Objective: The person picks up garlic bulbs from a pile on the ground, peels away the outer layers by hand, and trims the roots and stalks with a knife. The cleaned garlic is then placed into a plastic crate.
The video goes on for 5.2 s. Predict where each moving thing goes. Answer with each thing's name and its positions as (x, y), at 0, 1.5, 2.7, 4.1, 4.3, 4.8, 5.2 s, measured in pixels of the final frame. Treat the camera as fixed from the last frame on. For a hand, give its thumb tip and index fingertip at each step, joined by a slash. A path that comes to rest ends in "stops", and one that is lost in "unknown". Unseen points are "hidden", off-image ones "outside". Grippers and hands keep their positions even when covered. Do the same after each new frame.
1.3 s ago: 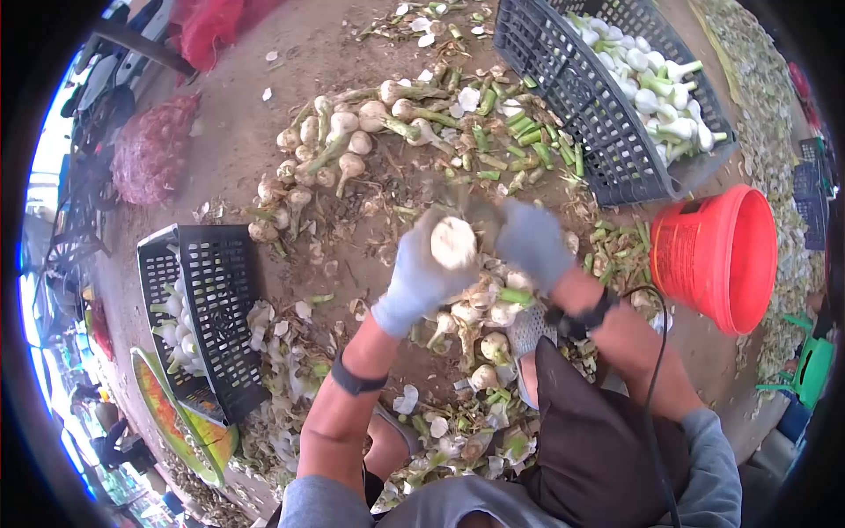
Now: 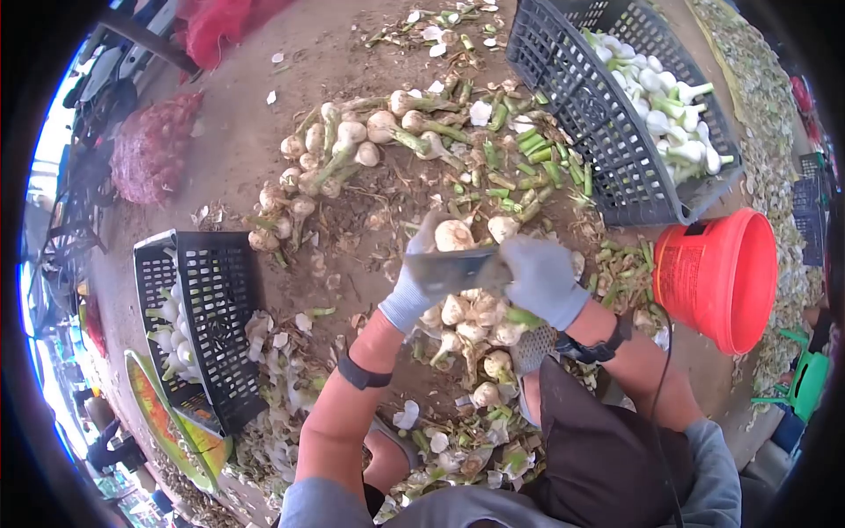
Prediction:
broad-bladed knife: (458, 271) (515, 180) stops
garlic bulb with stalk: (453, 238) (496, 321) hidden (655, 63) hidden hidden hidden
garlic bulb with stalk: hidden hidden hidden (395, 312) (395, 312) (373, 315) (378, 324)
left hand: (482, 261)/(457, 217) (516, 328)/(485, 291) unknown
right hand: (495, 278)/(510, 264) (523, 301)/(492, 297) unknown

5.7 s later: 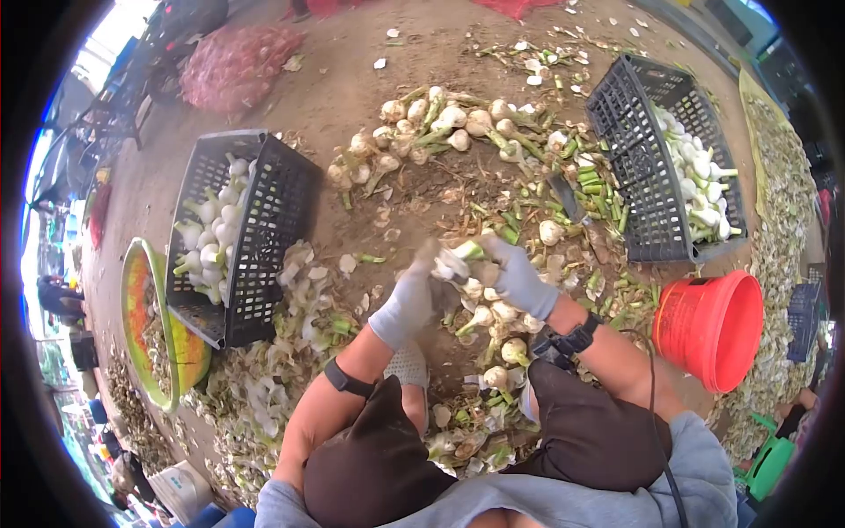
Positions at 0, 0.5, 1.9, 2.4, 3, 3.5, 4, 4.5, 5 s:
garlic bulb with stalk: (452, 263) (468, 267) hidden hidden hidden hidden hidden hidden hidden
garlic bulb with stalk: (551, 232) (551, 232) (502, 238) (427, 257) (421, 268) (430, 259) (436, 249) (481, 262) (616, 184)
left hand: (440, 254)/(466, 254) (453, 272)/(438, 260) (466, 263)/(459, 248) (444, 266)/(423, 237) (426, 265)/(417, 253) (408, 253)/(416, 237) (412, 280)/(412, 270) (449, 298)/(459, 294) (410, 256)/(396, 219)
right hand: (472, 266)/(466, 245) (467, 272)/(456, 273) (507, 256)/(515, 202) (458, 249)/(451, 256) (446, 264)/(440, 270) (449, 255)/(440, 259) (552, 229)/(562, 189) (501, 250)/(495, 229) (653, 206)/(613, 175)

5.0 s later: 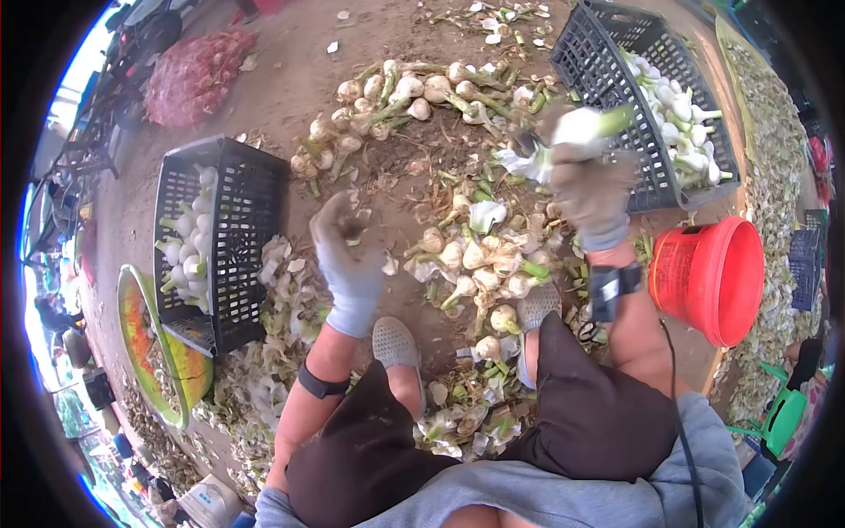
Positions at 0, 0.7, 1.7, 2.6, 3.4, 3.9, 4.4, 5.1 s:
garlic bulb with stalk: (581, 129) (710, 175) stops
garlic bulb with stalk: (461, 203) (421, 213) (386, 229) (406, 230) hidden hidden hidden hidden
garlic bulb with stalk: (432, 242) (432, 242) hidden hidden (389, 232) (375, 249) (370, 247) (385, 241)
left hand: (369, 235)/(347, 200) (400, 239)/(386, 209) (363, 217)/(398, 222) (387, 255)/(393, 245) (379, 247)/(370, 225) (389, 262)/(361, 240) (343, 230)/(384, 236) (373, 252)/(371, 240)
right hand: (624, 148)/(574, 118) (436, 214)/(425, 204) (407, 237)/(398, 224) (426, 253)/(419, 181) (397, 235)/(385, 225) (378, 230)/(372, 234) (384, 242)/(375, 237) (407, 211)/(410, 200)

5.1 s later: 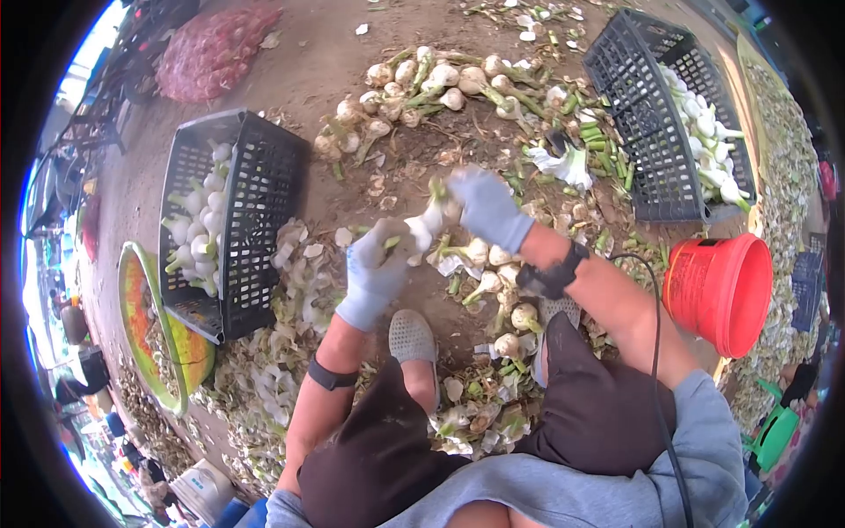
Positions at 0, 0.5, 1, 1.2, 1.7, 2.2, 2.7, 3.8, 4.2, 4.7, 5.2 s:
garlic bulb with stalk: (420, 231) (457, 229) (480, 226) (517, 212) hidden hidden hidden hidden hidden hidden hidden
garlic bulb with stalk: (475, 251) (475, 251) (475, 251) (475, 251) (442, 249) (404, 247) (402, 253) (449, 239) (448, 222) (490, 221) hidden
left hand: (410, 242)/(409, 229) (438, 256)/(443, 245) (463, 257)/(464, 245) (481, 235)/(479, 197) (410, 241)/(405, 222) (419, 259)/(384, 224) (366, 237)/(405, 241) (433, 269)/(430, 264) (425, 254)/(434, 241) (469, 249)/(462, 213) (461, 244)/(462, 228)
right hand: (445, 201)/(447, 190) (488, 237)/(476, 180) (541, 185)/(536, 159) (520, 240)/(505, 169) (473, 253)/(446, 237) (413, 251)/(409, 250) (419, 252)/(415, 239) (478, 199)/(472, 186) (486, 231)/(476, 198) (539, 241)/(516, 167) (559, 275)/(555, 239)

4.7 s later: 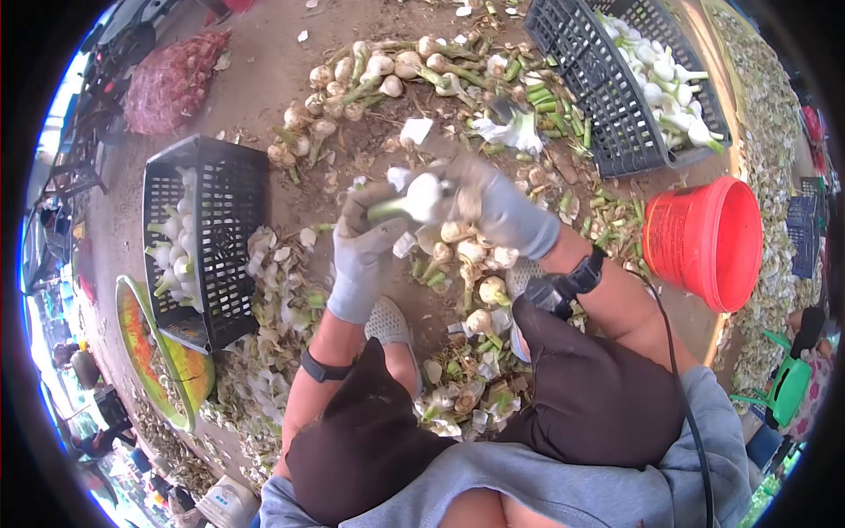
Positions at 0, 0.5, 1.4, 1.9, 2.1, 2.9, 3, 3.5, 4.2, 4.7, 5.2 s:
large garlic bulb with green stalk: (504, 256) (504, 256) (428, 233) (350, 226) (354, 229) (349, 242) (341, 258) (326, 248) (292, 255) hidden hidden
garlic bulb with stalk: hidden hidden hidden hidden hidden hidden hidden (407, 241) (407, 241) (393, 243) (370, 239)
left hand: (393, 229)/(384, 195) (398, 226)/(400, 210) (397, 239)/(376, 207) (386, 237)/(357, 205) (393, 242)/(357, 207) (390, 247)/(354, 207) (354, 238)/(369, 220) (338, 246)/(332, 242) (303, 275)/(288, 271) (372, 248)/(373, 235) (401, 248)/(362, 216)
right hand: (446, 209)/(424, 140) (518, 243)/(507, 207) (437, 248)/(422, 232) (386, 218)/(382, 211) (385, 213)/(378, 214) (386, 229)/(383, 224) (384, 234)/(374, 226) (390, 216)/(378, 200) (498, 114)/(495, 104) (416, 250)/(393, 217) (392, 209)/(386, 221)

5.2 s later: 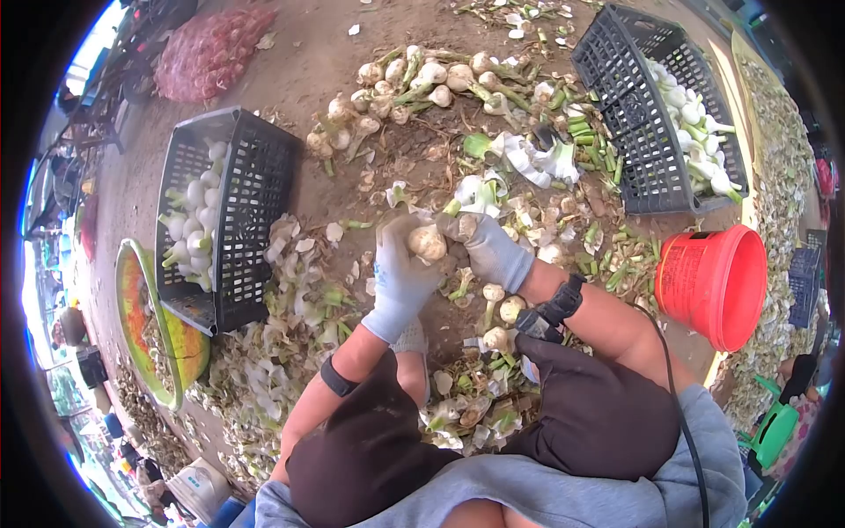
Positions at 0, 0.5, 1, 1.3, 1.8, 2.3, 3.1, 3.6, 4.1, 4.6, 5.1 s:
garlic bulb with stalk: (426, 243) (420, 235) (416, 236) (397, 243) (379, 252) hidden hidden hidden hidden hidden hidden
small garlic bulb with stalk: (466, 275) (466, 275) (466, 275) (466, 275) (466, 275) (457, 254) (426, 234) (418, 240) (409, 244) (441, 242) (438, 224)
left hand: (444, 257)/(412, 219) (411, 227)/(433, 230) (400, 238)/(394, 230) (378, 264)/(377, 249) (366, 265)/(354, 247) (393, 252)/(383, 225) (431, 244)/(415, 221) (415, 250)/(403, 224) (412, 239)/(388, 213) (417, 262)/(422, 254) (414, 245)/(414, 232)
right hand: (442, 217)/(433, 228) (444, 239)/(437, 209) (442, 228)/(433, 216) (528, 140)/(529, 123) (484, 145)/(486, 133) (459, 269)/(445, 255) (432, 248)/(425, 227) (436, 234)/(428, 246) (434, 234)/(421, 226) (463, 198)/(458, 191) (444, 264)/(448, 198)

